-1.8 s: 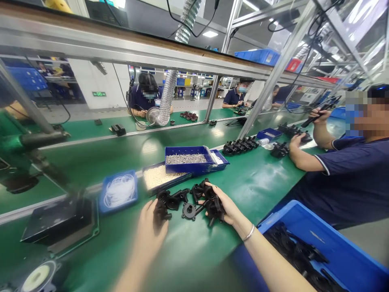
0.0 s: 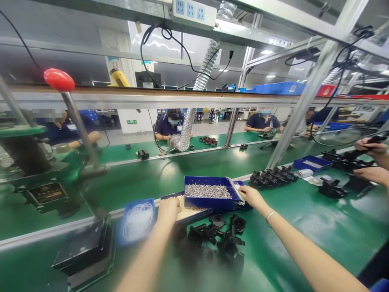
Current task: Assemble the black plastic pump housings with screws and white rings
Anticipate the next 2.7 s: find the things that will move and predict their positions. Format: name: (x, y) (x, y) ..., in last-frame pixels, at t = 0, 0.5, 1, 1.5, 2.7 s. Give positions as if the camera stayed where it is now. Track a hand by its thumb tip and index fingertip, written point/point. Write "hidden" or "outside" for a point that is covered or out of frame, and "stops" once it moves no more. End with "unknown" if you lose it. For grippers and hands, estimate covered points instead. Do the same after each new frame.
tiny white ring: hidden hidden (174, 216) outside hidden
thin white pin: hidden hidden (211, 237) outside hidden
left hand: (182, 206)/(178, 208) (181, 204)/(178, 202) (178, 217)/(177, 218) outside outside
right hand: (234, 189)/(237, 191) (244, 179)/(243, 184) (212, 238)/(212, 234) outside outside

